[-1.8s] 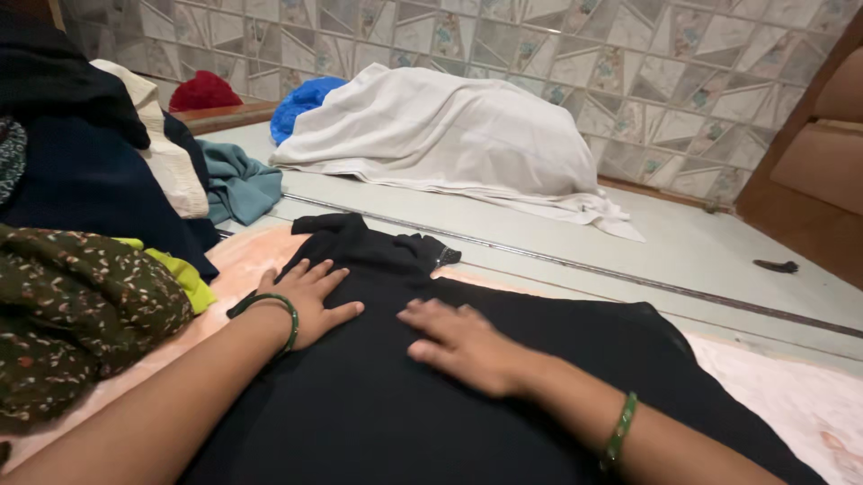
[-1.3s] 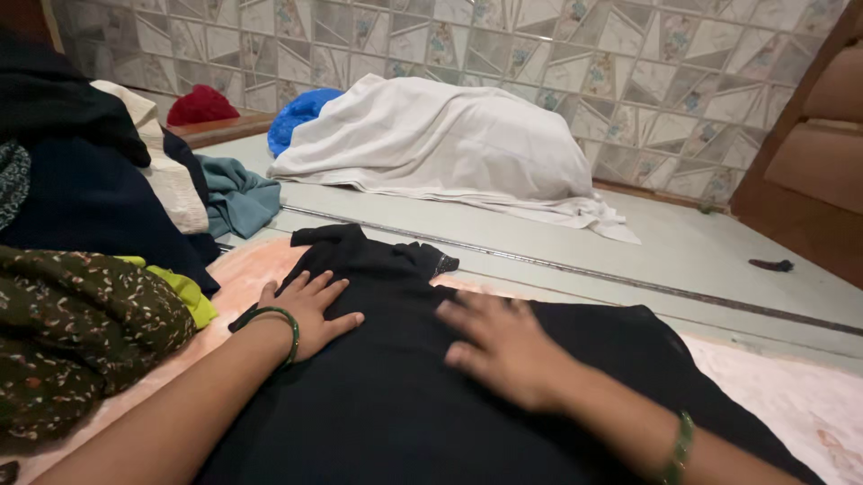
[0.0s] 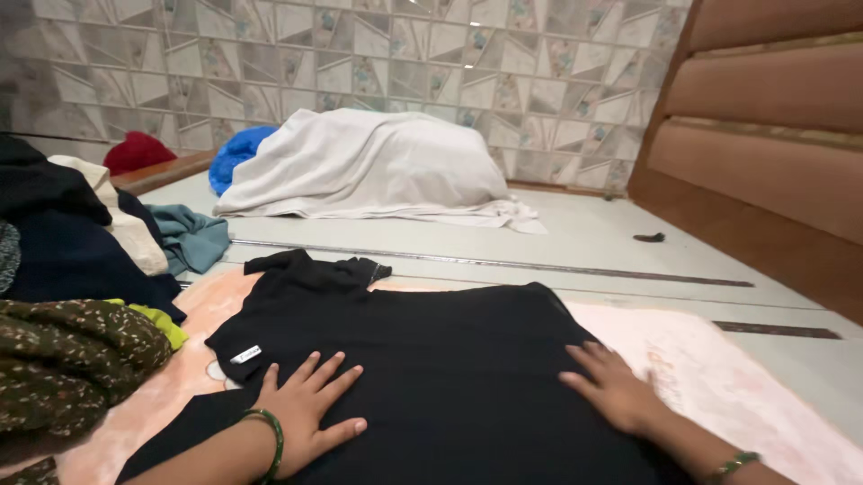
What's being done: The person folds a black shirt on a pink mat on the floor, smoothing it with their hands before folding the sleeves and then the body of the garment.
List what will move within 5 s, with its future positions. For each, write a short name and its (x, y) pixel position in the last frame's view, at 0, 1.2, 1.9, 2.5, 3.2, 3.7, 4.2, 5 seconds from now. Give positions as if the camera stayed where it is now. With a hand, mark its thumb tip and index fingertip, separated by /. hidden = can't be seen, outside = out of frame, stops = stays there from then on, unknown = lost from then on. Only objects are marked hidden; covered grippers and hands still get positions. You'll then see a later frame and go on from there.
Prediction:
black shirt with sparkly sleeves: (418, 391) (418, 391) (418, 391) (413, 393) (402, 391) (406, 388) (412, 366) (423, 346)
left hand: (362, 428)/(356, 368) outside/(490, 439) outside/(316, 420) outside (204, 481)/(212, 459) outside (190, 413)/(181, 393) (308, 288)/(305, 271)
right hand: (564, 377)/(572, 345) (653, 482)/(646, 402) outside/(620, 461) outside/(627, 481) outside (684, 480)/(679, 472) (678, 422)/(684, 417) (623, 351)/(623, 342)

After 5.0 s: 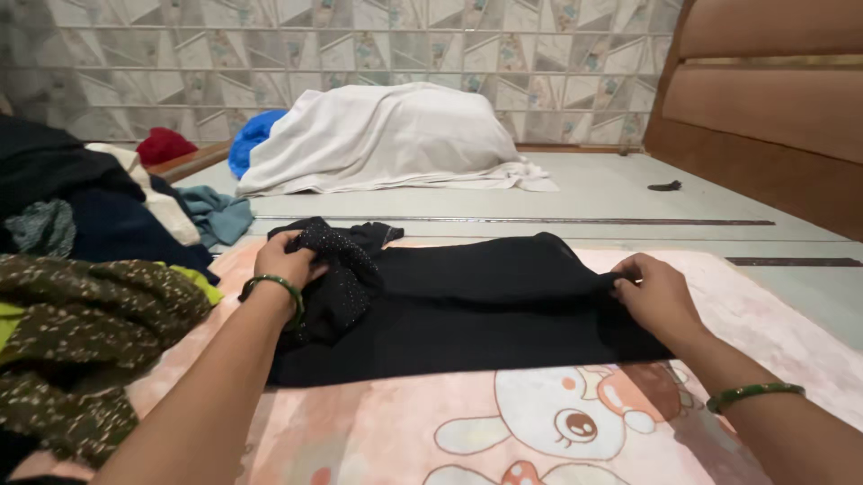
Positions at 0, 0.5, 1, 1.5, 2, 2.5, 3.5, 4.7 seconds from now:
black shirt with sparkly sleeves: (438, 307) (444, 307) (442, 307) (436, 311) (432, 310) (452, 307) (439, 354) (396, 355)
left hand: (317, 245)/(313, 231) (324, 283)/(310, 252) (311, 296)/(283, 289) (272, 284)/(254, 304) (258, 302)/(238, 307) (294, 400)/(295, 362) (229, 443)/(258, 425) (254, 437)/(252, 416)
right hand: (620, 285)/(621, 277) (607, 297)/(628, 261) (623, 317)/(656, 318) (629, 319)/(658, 314) (629, 321)/(656, 320) (626, 305)/(640, 306) (693, 393)/(664, 369) (368, 269)/(353, 260)

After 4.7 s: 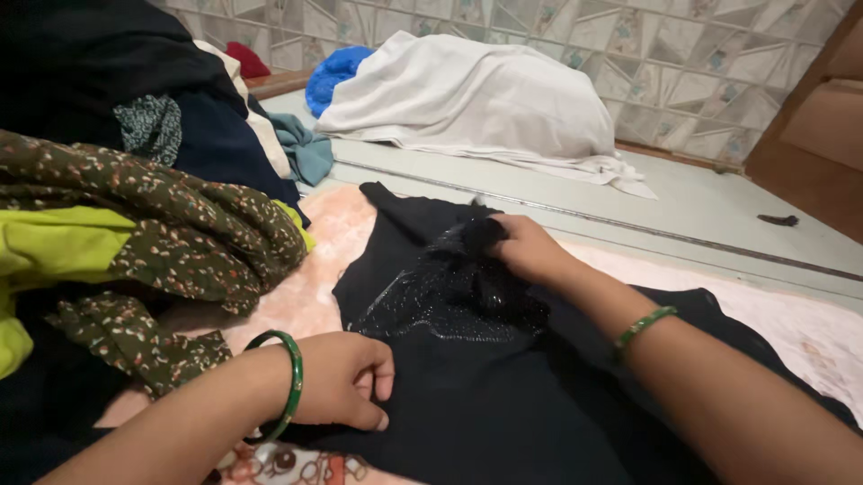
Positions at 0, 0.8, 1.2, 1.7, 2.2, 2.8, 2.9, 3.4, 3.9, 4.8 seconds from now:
black shirt with sparkly sleeves: (539, 370) (536, 379) (563, 389) (594, 396) (586, 399) (575, 396) (571, 396) (575, 396) (557, 403) (570, 405)
left hand: (378, 431)/(371, 403) (367, 355)/(374, 351) (391, 343)/(382, 321) (465, 380)/(489, 334) (471, 346)/(462, 328) (442, 273)/(445, 266) (429, 254)/(431, 252) (411, 238)/(417, 234) (421, 260)/(422, 250) (427, 259)/(426, 243)
right hand: (493, 255)/(474, 241) (545, 345)/(522, 344) (593, 408)/(558, 344) (588, 402)/(566, 368) (589, 344)/(586, 330) (593, 325)/(579, 297) (596, 349)/(569, 290) (580, 347)/(600, 325) (583, 347)/(582, 354) outside/(546, 411)

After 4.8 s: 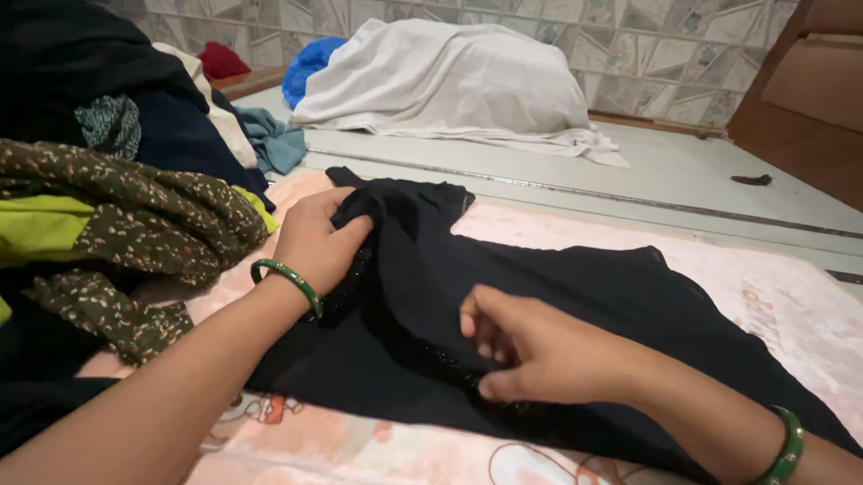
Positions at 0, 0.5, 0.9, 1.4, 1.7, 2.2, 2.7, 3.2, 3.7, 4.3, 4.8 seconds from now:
black shirt with sparkly sleeves: (492, 334) (497, 328) (504, 334) (508, 334) (510, 335) (510, 333) (510, 336) (511, 335) (499, 331) (488, 345) (476, 339)
left hand: (368, 219)/(369, 207) (337, 212)/(353, 198) (338, 220)/(354, 204) (339, 222)/(357, 211) (339, 224)/(355, 212) (338, 223)/(354, 211) (337, 225)/(351, 212) (339, 219)/(356, 206) (351, 222)/(361, 214) (348, 229)/(357, 219) (350, 231)/(360, 219)
right hand: (487, 397)/(467, 339) (527, 411)/(495, 413) (501, 389)/(495, 357) (521, 345)/(518, 339) (544, 374)/(542, 368) (542, 351)/(544, 341) (573, 339)/(577, 337) (562, 398)/(559, 385) (482, 387)/(485, 348) (524, 338)/(518, 333) (454, 336)/(450, 316)

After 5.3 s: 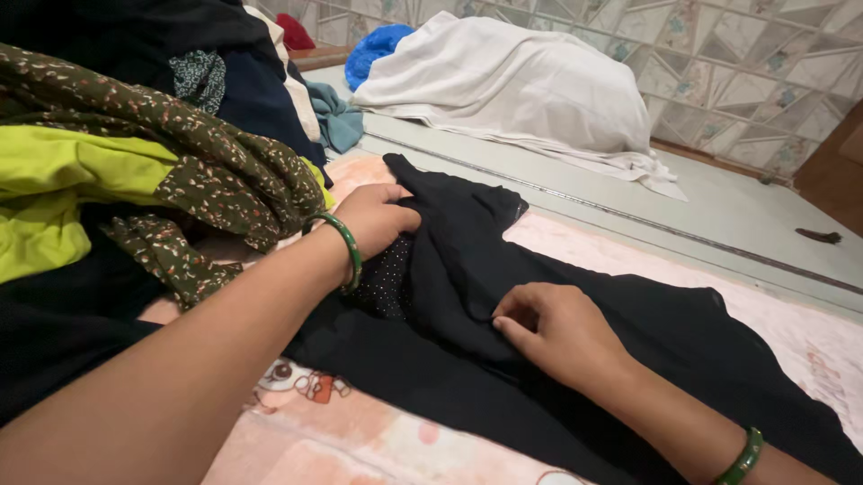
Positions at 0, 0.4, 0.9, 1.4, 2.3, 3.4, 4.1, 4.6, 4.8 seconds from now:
black shirt with sparkly sleeves: (529, 345) (531, 346) (529, 348) (533, 349) (534, 350) (564, 349) (559, 344) (551, 347) (551, 352)
left hand: (417, 222)/(425, 210) (409, 220)/(418, 208) (404, 223)/(413, 205) (401, 223)/(410, 205) (401, 219)/(407, 209) (476, 274)/(480, 276) (441, 327)/(454, 310) (434, 349)/(454, 334) (429, 376)/(459, 352)
right hand: (501, 326)/(500, 315) (496, 331)/(498, 317) (479, 365)/(480, 352) (504, 322)/(504, 315) (512, 323)/(507, 312) (523, 314)/(521, 270) (526, 310)/(516, 250) (568, 365)/(555, 299) (583, 367)/(571, 307)

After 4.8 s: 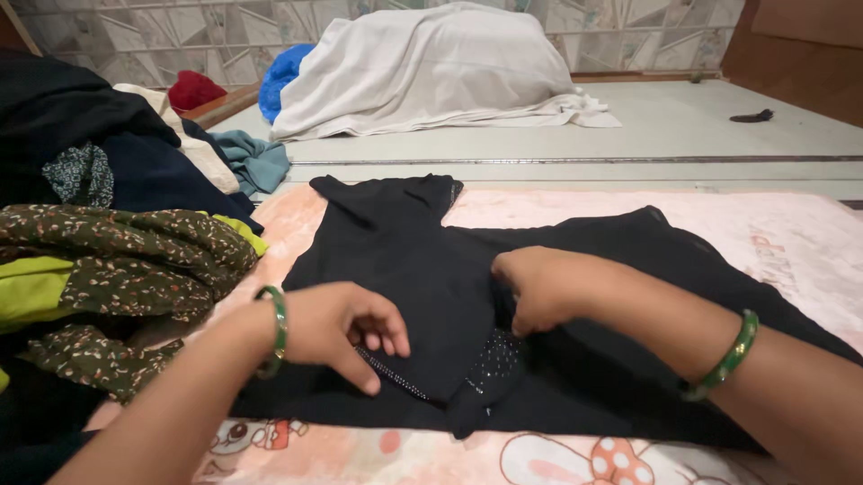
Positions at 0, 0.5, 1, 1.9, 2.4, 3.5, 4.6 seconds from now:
black shirt with sparkly sleeves: (485, 326) (481, 324) (478, 323) (483, 317) (488, 321) (498, 319) (527, 329)
left hand: (370, 392)/(397, 357) (400, 349)/(405, 341) (401, 351)/(405, 344) (406, 404)/(410, 285) (402, 403)/(410, 286) (397, 409)/(406, 292) (433, 278)/(447, 243)
right hand: (523, 329)/(501, 274) (462, 385)/(434, 332) (475, 407)/(453, 379) (425, 383)/(434, 286) (496, 301)/(485, 261) (656, 204)/(651, 196) (697, 296)/(700, 284)

